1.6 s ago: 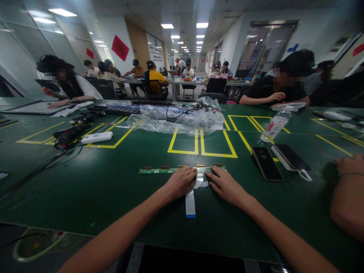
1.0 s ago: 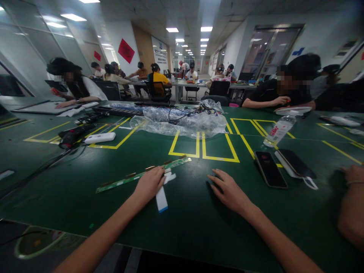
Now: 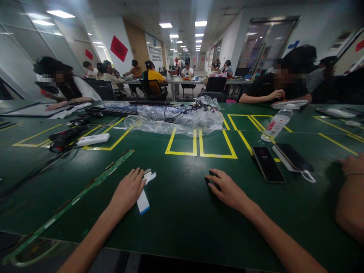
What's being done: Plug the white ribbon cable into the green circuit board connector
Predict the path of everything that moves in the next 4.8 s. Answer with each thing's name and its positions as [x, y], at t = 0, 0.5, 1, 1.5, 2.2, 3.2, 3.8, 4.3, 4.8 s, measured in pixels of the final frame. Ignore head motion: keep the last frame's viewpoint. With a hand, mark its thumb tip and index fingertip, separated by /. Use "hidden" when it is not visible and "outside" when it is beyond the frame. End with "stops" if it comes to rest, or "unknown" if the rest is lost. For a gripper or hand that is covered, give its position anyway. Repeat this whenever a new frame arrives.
long green circuit board: [84, 193] [84, 193] [84, 193] [84, 193] [84, 193] [177, 175] stops
white ribbon cable: [142, 195] [192, 201] [191, 201] [191, 200] [190, 197] [193, 200] stops
left hand: [145, 180]/[143, 171] [199, 186]/[200, 174] [198, 185]/[199, 174] [196, 185]/[197, 174] [143, 176]/[139, 165] [195, 181]/[196, 179] stops

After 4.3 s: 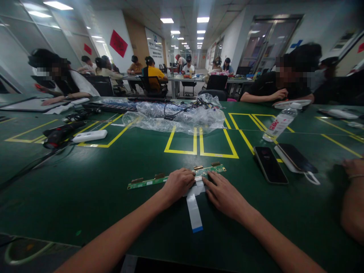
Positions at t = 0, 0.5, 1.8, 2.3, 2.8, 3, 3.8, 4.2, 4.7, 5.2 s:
long green circuit board: [175, 177] [175, 177] [178, 176] [177, 176] [178, 176] [176, 176] [77, 200] [70, 198] [76, 191] [76, 191]
white ribbon cable: [192, 205] [192, 205] [189, 205] [188, 204] [188, 204] [189, 203] [110, 193] [105, 191] [142, 196] [188, 199]
left hand: [195, 180]/[196, 179] [196, 181]/[197, 180] [194, 182]/[197, 183] [194, 181]/[197, 183] [194, 181]/[196, 181] [194, 181]/[199, 179] [105, 184]/[101, 182] [95, 183]/[93, 179] [139, 183]/[138, 173] [195, 183]/[193, 168]

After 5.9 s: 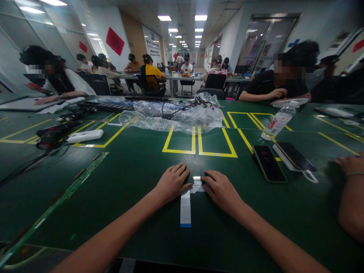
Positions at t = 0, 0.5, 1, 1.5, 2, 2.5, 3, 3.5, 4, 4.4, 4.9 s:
long green circuit board: [67, 194] [67, 194] [118, 183] [167, 173] [177, 171] [176, 172] stops
right hand: [206, 186]/[201, 178] [207, 187]/[201, 177] [206, 187]/[200, 177] [208, 189]/[201, 177] [205, 189]/[199, 177] [203, 190]/[198, 176] stops

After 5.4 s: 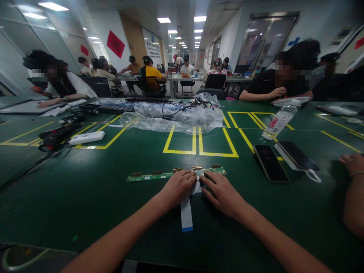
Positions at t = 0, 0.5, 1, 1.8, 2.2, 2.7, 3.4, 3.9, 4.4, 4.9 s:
long green circuit board: [176, 174] [151, 182] [74, 198] [74, 192] [74, 192] [74, 192] [74, 192] [78, 192] [154, 177] [178, 172]
white ribbon cable: [186, 205] [171, 206] [107, 194] [138, 200] [186, 202] [186, 201] [190, 199] [191, 200] stops
left hand: [193, 182]/[199, 177] [172, 184]/[177, 175] [101, 183]/[98, 182] [144, 183]/[145, 173] [194, 187]/[198, 177] [195, 185]/[199, 176] [165, 168]/[164, 160] [105, 184]/[95, 185] [173, 185]/[175, 175] [194, 180]/[198, 177]

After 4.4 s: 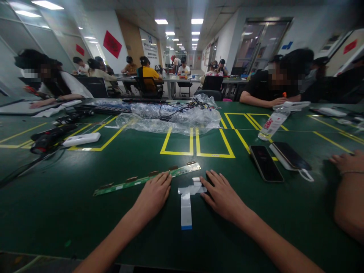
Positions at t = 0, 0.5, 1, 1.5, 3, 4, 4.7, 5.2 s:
long green circuit board: [149, 179] [174, 173] [173, 174] [172, 174] [172, 175] [146, 187] [69, 198] [67, 197]
white ribbon cable: [186, 203] [186, 203] [186, 204] [181, 202] [181, 202] [165, 210] [106, 201] [152, 206]
left hand: [169, 187]/[172, 176] [190, 181]/[195, 178] [190, 183]/[193, 178] [189, 180]/[192, 180] [189, 179]/[190, 181] [168, 192]/[170, 180] [101, 191]/[89, 183] [157, 191]/[159, 179]

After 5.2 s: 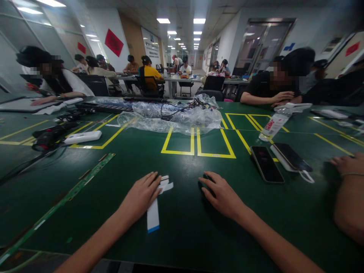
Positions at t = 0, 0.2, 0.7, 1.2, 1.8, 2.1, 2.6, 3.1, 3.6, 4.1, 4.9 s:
long green circuit board: [71, 194] [71, 194] [71, 194] [71, 194] [73, 193] [80, 195] [168, 172] [176, 175] [175, 176] [174, 176] [113, 192]
white ribbon cable: [154, 205] [181, 208] [187, 206] [187, 206] [187, 205] [187, 205] [189, 205] [188, 206] [187, 206] [187, 206] [138, 199]
left hand: [159, 189]/[161, 178] [188, 191]/[191, 179] [194, 189]/[196, 178] [194, 189]/[195, 177] [106, 185]/[95, 181] [112, 192]/[103, 183] [184, 183]/[189, 175] [193, 180]/[196, 180] [193, 180]/[195, 182] [192, 180]/[194, 181] [135, 184]/[133, 176]

